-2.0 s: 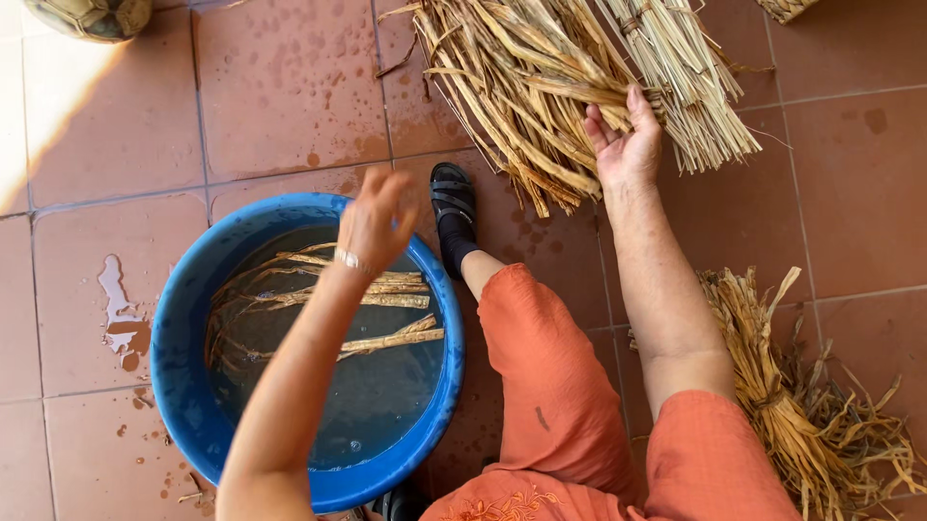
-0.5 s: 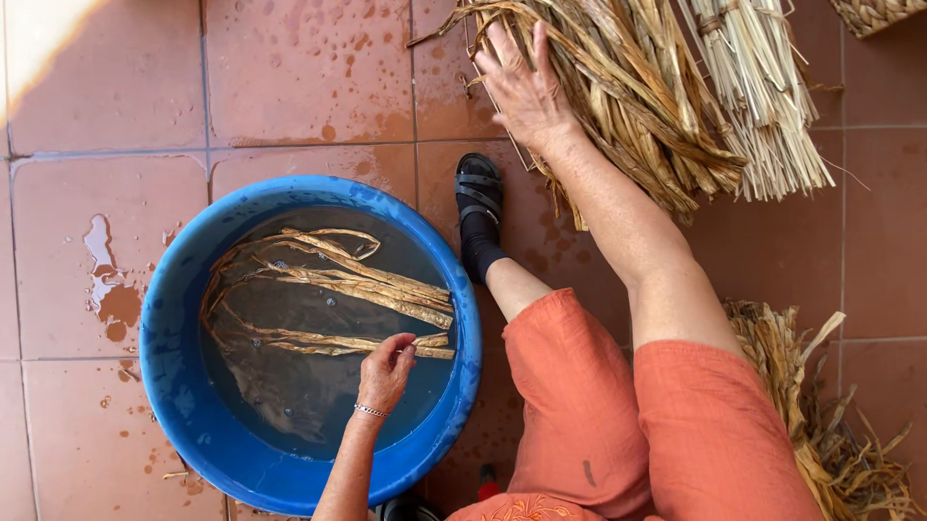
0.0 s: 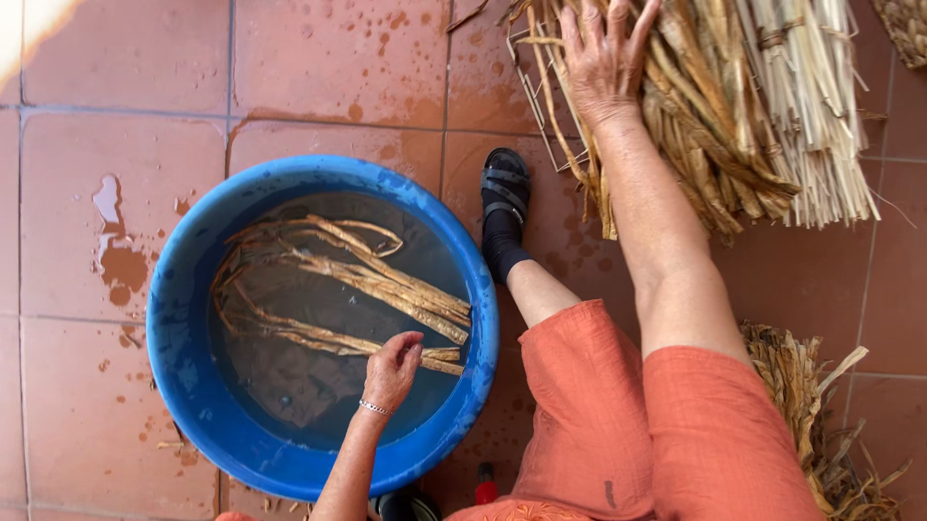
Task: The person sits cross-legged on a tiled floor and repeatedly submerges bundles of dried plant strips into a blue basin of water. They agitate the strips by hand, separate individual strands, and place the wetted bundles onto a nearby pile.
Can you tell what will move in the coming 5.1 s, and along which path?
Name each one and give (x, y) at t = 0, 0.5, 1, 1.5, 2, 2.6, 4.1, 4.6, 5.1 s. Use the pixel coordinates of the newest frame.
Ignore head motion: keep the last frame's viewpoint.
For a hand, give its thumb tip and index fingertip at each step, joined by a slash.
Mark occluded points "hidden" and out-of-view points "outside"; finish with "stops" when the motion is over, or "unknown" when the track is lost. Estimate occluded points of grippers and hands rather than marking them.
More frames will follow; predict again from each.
bunch of wet plant strips: (369, 287) (369, 287) (384, 283) (408, 354) (409, 355) (381, 392) (389, 305) (345, 322) (355, 339)
pile of golden-brown plant strips: (674, 101) (626, 150) (569, 209) stops
left hand: (418, 346)/(419, 335) (376, 341)/(378, 329) (375, 345)/(372, 347) (416, 366)/(413, 347) (378, 335)/(413, 329) (369, 347)/(392, 367) (363, 397)/(372, 395) (295, 415)/(275, 394) (421, 361)/(422, 353)

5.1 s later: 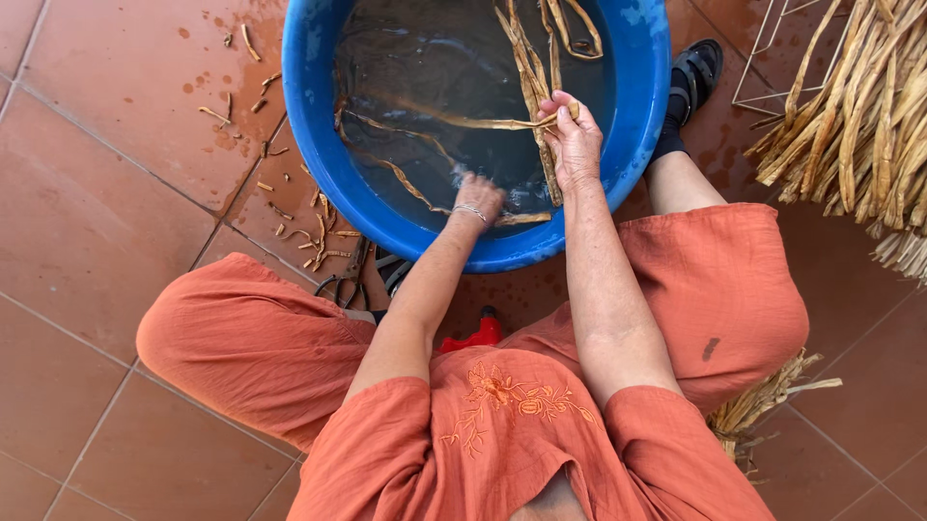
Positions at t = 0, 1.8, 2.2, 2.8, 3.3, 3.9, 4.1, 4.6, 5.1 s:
bunch of wet plant strips: (492, 123) (547, 139) (526, 169) (497, 209) (503, 173) (525, 125) (526, 114) (552, 97) (562, 92)
left hand: (500, 192)/(501, 186) (437, 191)/(436, 197) (474, 216)/(478, 200) (459, 163)/(465, 168) (507, 137)/(507, 143) (528, 100)/(529, 126) (528, 111)/(531, 138) (545, 115)/(542, 125) (549, 114)/(550, 117)

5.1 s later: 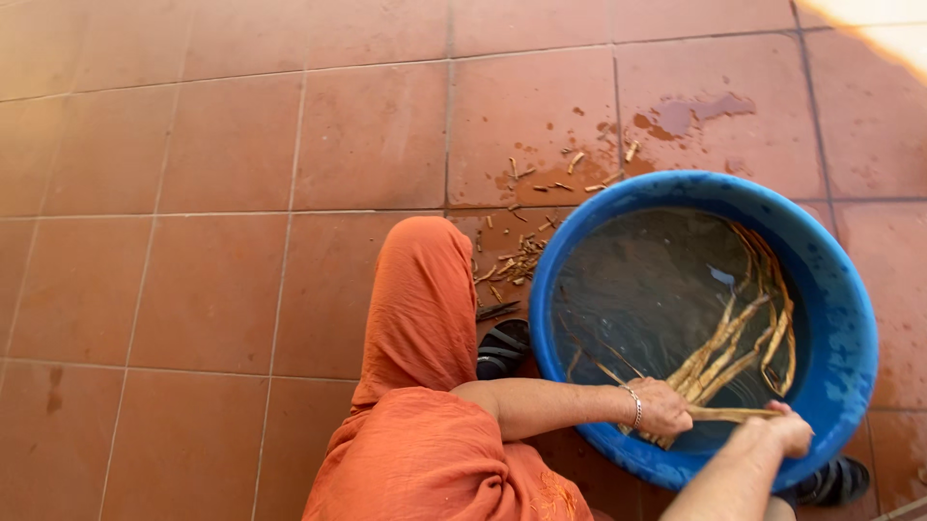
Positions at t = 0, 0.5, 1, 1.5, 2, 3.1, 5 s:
bunch of wet plant strips: (702, 414) (741, 407) (747, 423) (655, 415) (678, 404) (651, 410) hidden
left hand: (685, 419)/(679, 419) (670, 406)/(669, 405) (618, 380)/(616, 379) (571, 311)/(564, 309) (588, 436)/(612, 443) (663, 405)/(654, 421) (603, 410)/(608, 387)
right hand: (815, 426)/(800, 408) (880, 426)/(868, 414) outside (829, 494)/(803, 476) (795, 472)/(787, 454) (712, 399)/(692, 390) unknown

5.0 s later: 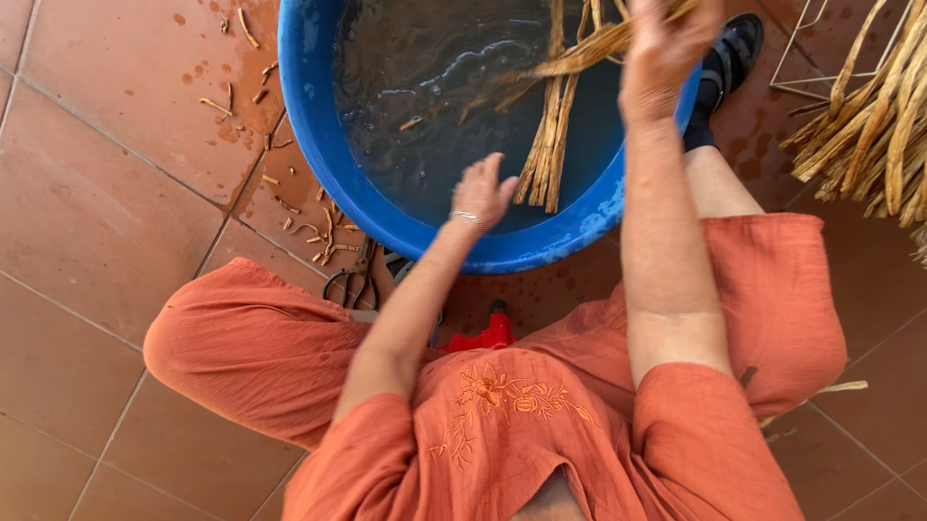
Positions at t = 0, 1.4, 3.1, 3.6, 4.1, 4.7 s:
bunch of wet plant strips: hidden (512, 116) (640, 58) (554, 129) (508, 122) (511, 95)
left hand: (510, 176)/(496, 154) (497, 107)/(507, 117) (419, 157)/(416, 151) (467, 202)/(461, 192) (448, 112)/(451, 103) (498, 85)/(506, 91)

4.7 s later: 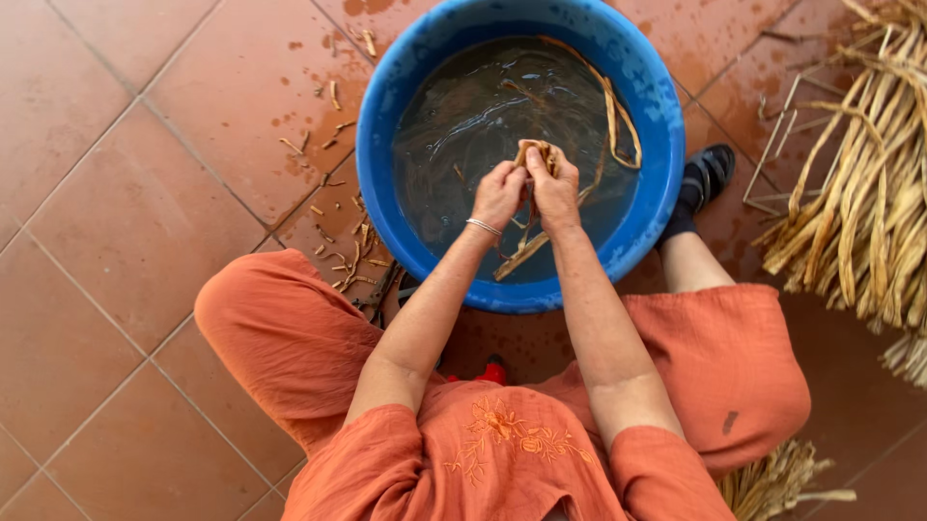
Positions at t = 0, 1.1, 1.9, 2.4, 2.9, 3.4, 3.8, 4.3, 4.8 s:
bunch of wet plant strips: (533, 174) (582, 186) (643, 170) (656, 157) (608, 141) (584, 207) (558, 189) (509, 202) (470, 215)
left hand: (524, 166)/(529, 172) (582, 206)/(580, 214) (531, 246)/(531, 249) (478, 230)/(476, 233) (509, 259)/(499, 234) (483, 254)/(483, 250) (490, 182)/(490, 174) (482, 176)/(491, 184) (467, 209)/(467, 224)
right hand: (531, 150)/(526, 146) (653, 118)/(646, 123) (765, 115)/(752, 109) unknown

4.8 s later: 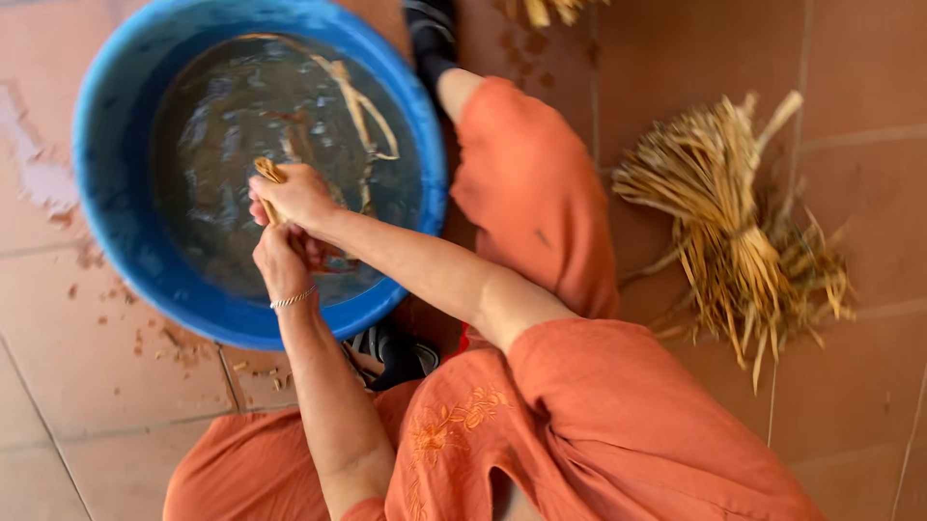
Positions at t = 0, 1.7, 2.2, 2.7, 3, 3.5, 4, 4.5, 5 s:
bunch of wet plant strips: (290, 224) (306, 63) (295, 45) (282, 23) (365, 103) (361, 120) (394, 119) (288, 165) (288, 134)
left hand: (282, 223)/(298, 231) (284, 241)/(294, 241) (384, 147)/(373, 105) (276, 247)/(253, 252) (327, 260)/(320, 245) (290, 234)/(283, 215) (291, 276)/(292, 270) (252, 158)/(266, 153) (263, 144)/(289, 146)

